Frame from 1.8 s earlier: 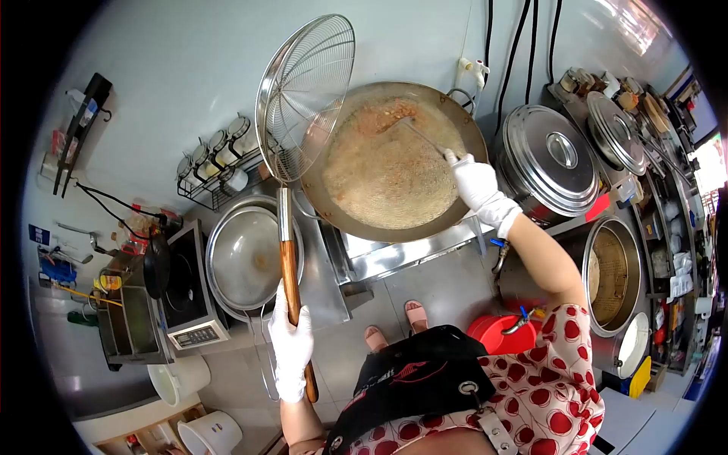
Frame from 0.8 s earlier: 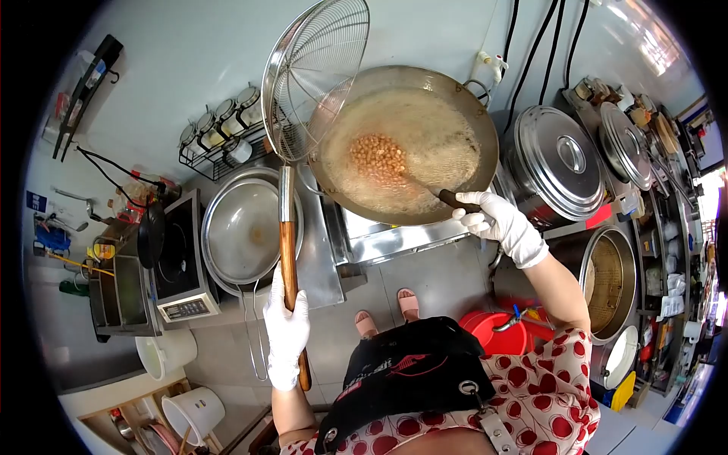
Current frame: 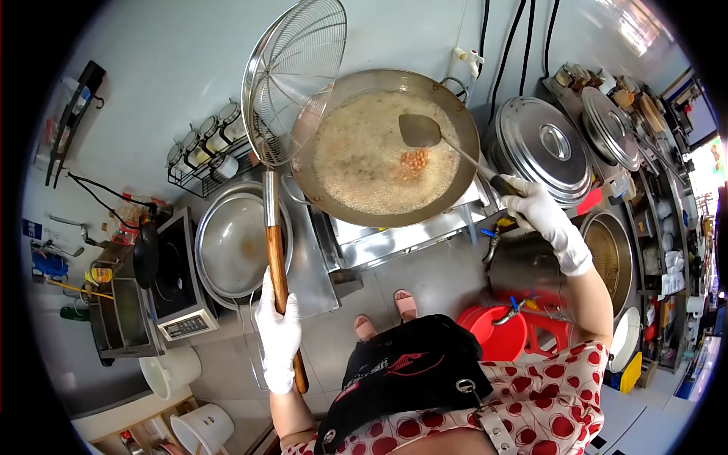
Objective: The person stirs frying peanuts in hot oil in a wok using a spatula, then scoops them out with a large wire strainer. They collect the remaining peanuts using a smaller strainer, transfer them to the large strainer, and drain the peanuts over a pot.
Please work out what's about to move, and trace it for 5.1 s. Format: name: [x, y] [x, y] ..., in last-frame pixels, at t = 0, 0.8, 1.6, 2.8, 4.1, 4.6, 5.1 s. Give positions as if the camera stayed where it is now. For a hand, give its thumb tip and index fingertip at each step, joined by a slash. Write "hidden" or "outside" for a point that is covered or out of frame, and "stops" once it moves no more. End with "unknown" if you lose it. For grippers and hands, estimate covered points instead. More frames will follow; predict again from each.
large wire strainer with wooden handle: [292, 89] [289, 88] [298, 87] [283, 91] [278, 94] [286, 95] [285, 97]
metal spatula: [461, 152] [408, 178] [453, 142] [443, 162] [386, 148] [446, 132] [418, 197]
right hand: [505, 202]/[497, 185] [452, 211]/[437, 192] [486, 175]/[479, 162] [489, 185]/[485, 190] [424, 179]/[412, 161] [479, 164]/[476, 149] [443, 210]/[438, 214]

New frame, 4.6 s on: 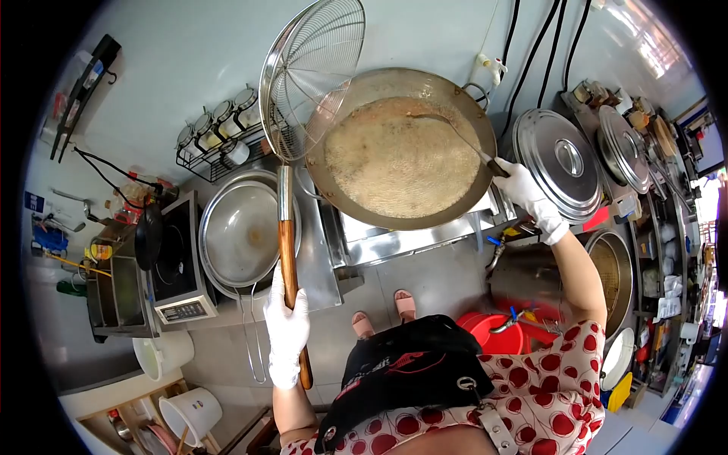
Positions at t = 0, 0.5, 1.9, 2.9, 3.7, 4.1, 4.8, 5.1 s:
large wire strainer with wooden handle: [309, 86] [309, 88] [330, 78] [314, 90] [309, 93] [309, 87] [344, 75] [347, 71]
metal spatula: [466, 139] [435, 202] [506, 193] [429, 136] [430, 210] [443, 175] [505, 155] [518, 157]
left hand: [300, 292]/[280, 262] [300, 297]/[280, 266] [312, 295]/[293, 262] [304, 299]/[285, 268] [281, 290]/[266, 259] [290, 287]/[272, 256] [347, 287]/[326, 256] [362, 283]/[340, 254]
right hand: [496, 175]/[494, 159] [458, 218]/[452, 221] [563, 243]/[552, 212] [467, 169]/[453, 151] [449, 218]/[447, 224] [486, 196]/[481, 201] [549, 195]/[549, 173] [564, 185]/[565, 170]

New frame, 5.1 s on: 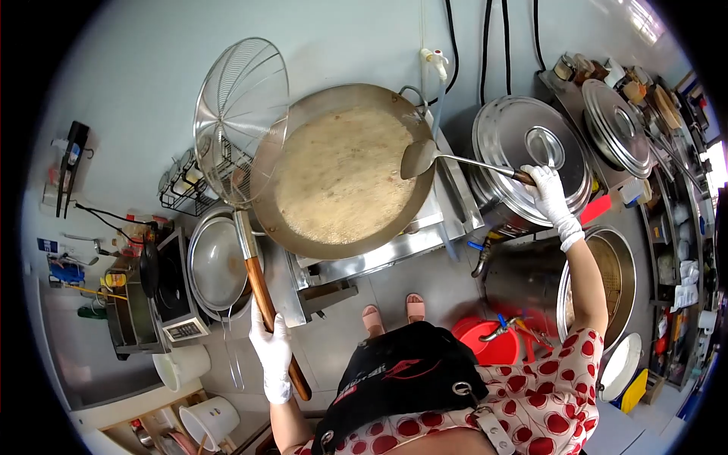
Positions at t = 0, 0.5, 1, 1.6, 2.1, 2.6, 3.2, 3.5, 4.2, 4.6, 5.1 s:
large wire strainer with wooden handle: [241, 127] [236, 126] [241, 138] [232, 158] [222, 160] [210, 154] [227, 147] [234, 153] [262, 164] [286, 179] [295, 178]
left hand: [279, 316]/[258, 292] [280, 316]/[258, 293] [263, 322]/[246, 297] [240, 328]/[226, 303] [233, 330]/[219, 304] [230, 326]/[215, 302] [230, 316]/[216, 291] [230, 304]/[217, 276] [244, 304]/[233, 278] [279, 315]/[277, 296] [286, 322]/[282, 292]
right hand: [527, 187]/[524, 168] [515, 169]/[515, 148] [398, 280]/[398, 275] [339, 258]/[342, 261] [338, 246]/[348, 247] [338, 249]/[347, 250] [309, 286]/[308, 290] [223, 299]/[218, 304] [231, 283]/[227, 291] [262, 294]/[260, 310] [502, 174]/[505, 152]

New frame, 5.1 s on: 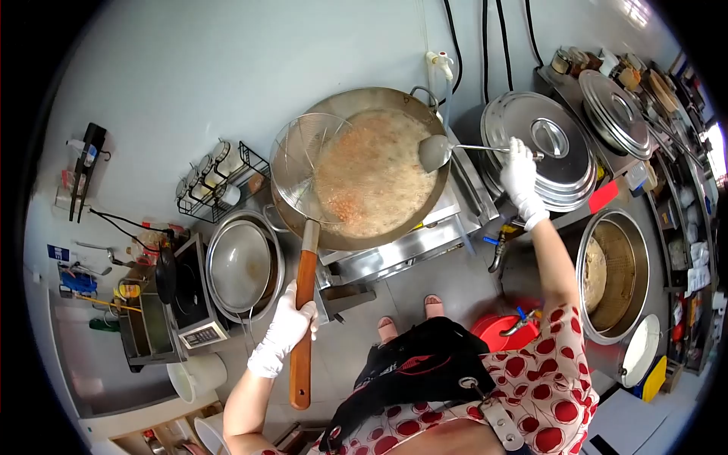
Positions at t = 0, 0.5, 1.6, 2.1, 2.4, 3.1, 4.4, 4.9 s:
large wire strainer with wooden handle: [321, 168] [333, 170] [343, 174] [344, 177] [341, 179] [365, 163] [356, 163] [348, 167]
metal spatula: [475, 148] [468, 143] [437, 159] [397, 175] [420, 156] [497, 142] [476, 144] [477, 144]
left hand: [313, 309]/[309, 281] [334, 308]/[330, 291] [371, 293]/[374, 289] [362, 294]/[365, 293] [350, 297]/[358, 291] [365, 294]/[371, 288] [365, 314]/[375, 309] [362, 310]/[374, 308]
right hand: [511, 161]/[512, 140] [505, 163]/[510, 154] [429, 178]/[434, 184] [402, 217]/[416, 213] [447, 205]/[452, 189] [534, 175]/[532, 153] [528, 157]/[525, 137] [380, 245]/[361, 266]

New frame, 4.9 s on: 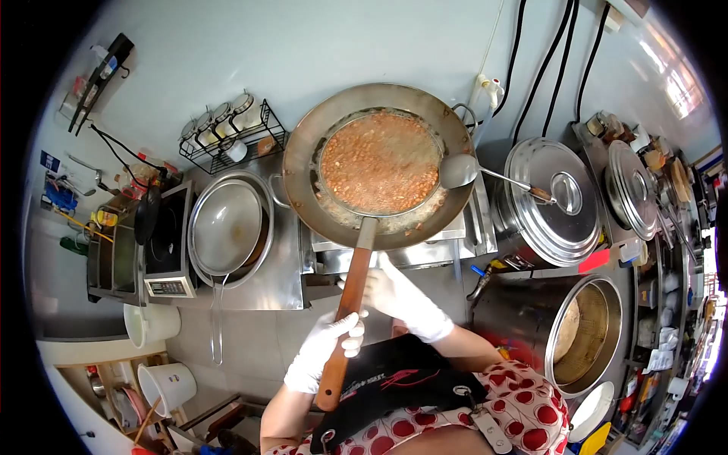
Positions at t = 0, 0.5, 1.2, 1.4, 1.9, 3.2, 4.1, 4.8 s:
large wire strainer with wooden handle: [380, 164] [367, 172] [322, 178] [309, 190] [322, 207] [298, 185] [314, 187] [307, 191]
left hand: [355, 315]/[365, 315] [347, 330]/[356, 328] [303, 372]/[317, 366] [290, 379]/[305, 372] [281, 374]/[295, 369] [265, 368]/[282, 362] [260, 358]/[281, 356] [258, 363]/[278, 361]
right hand: [386, 252]/[359, 267] [337, 255]/[343, 270] [300, 278]/[309, 293] [291, 286]/[298, 298] [282, 298]/[289, 310] [268, 284]/[279, 298] stops

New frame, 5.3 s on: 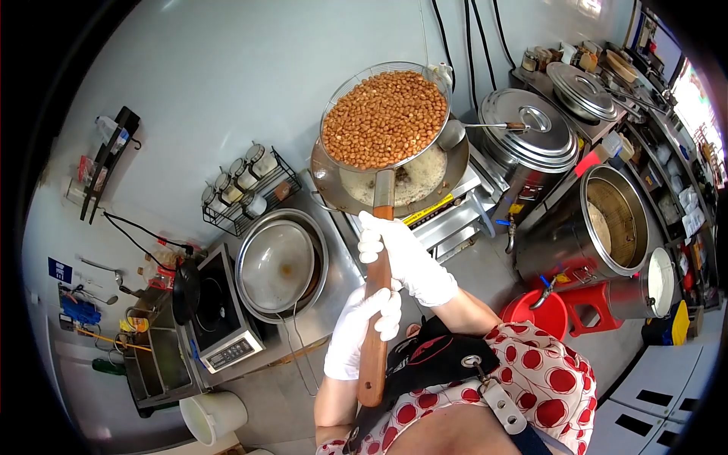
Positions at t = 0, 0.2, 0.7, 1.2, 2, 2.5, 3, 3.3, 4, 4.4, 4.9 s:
large wire strainer with wooden handle: [384, 119] [385, 121] [387, 125] [387, 127] [353, 147] [343, 153] [351, 153] [366, 150] [376, 146] [343, 165] [222, 258]
fine mesh strainer with wire handle: [276, 266] [276, 266] [276, 266] [276, 266] [276, 266] [270, 267] [219, 258] [224, 265] [237, 270] [222, 265] [174, 261]
left hand: [384, 289]/[400, 285] [385, 291]/[400, 287] [386, 292]/[401, 290] [385, 292]/[399, 291] [273, 341]/[292, 343] [284, 338]/[290, 334] [250, 347]/[254, 343] [259, 352]/[263, 348] [269, 354]/[276, 349] [234, 363]/[245, 355] [184, 373]/[197, 363]
right hand: [365, 214]/[379, 229] [367, 216]/[380, 231] [368, 219]/[381, 234] [368, 219]/[380, 232] [386, 213]/[393, 220] [377, 219]/[378, 226] [388, 220]/[389, 226] [401, 220]/[406, 224] [415, 212]/[419, 216] [381, 238]/[387, 241] [277, 321]/[285, 324]

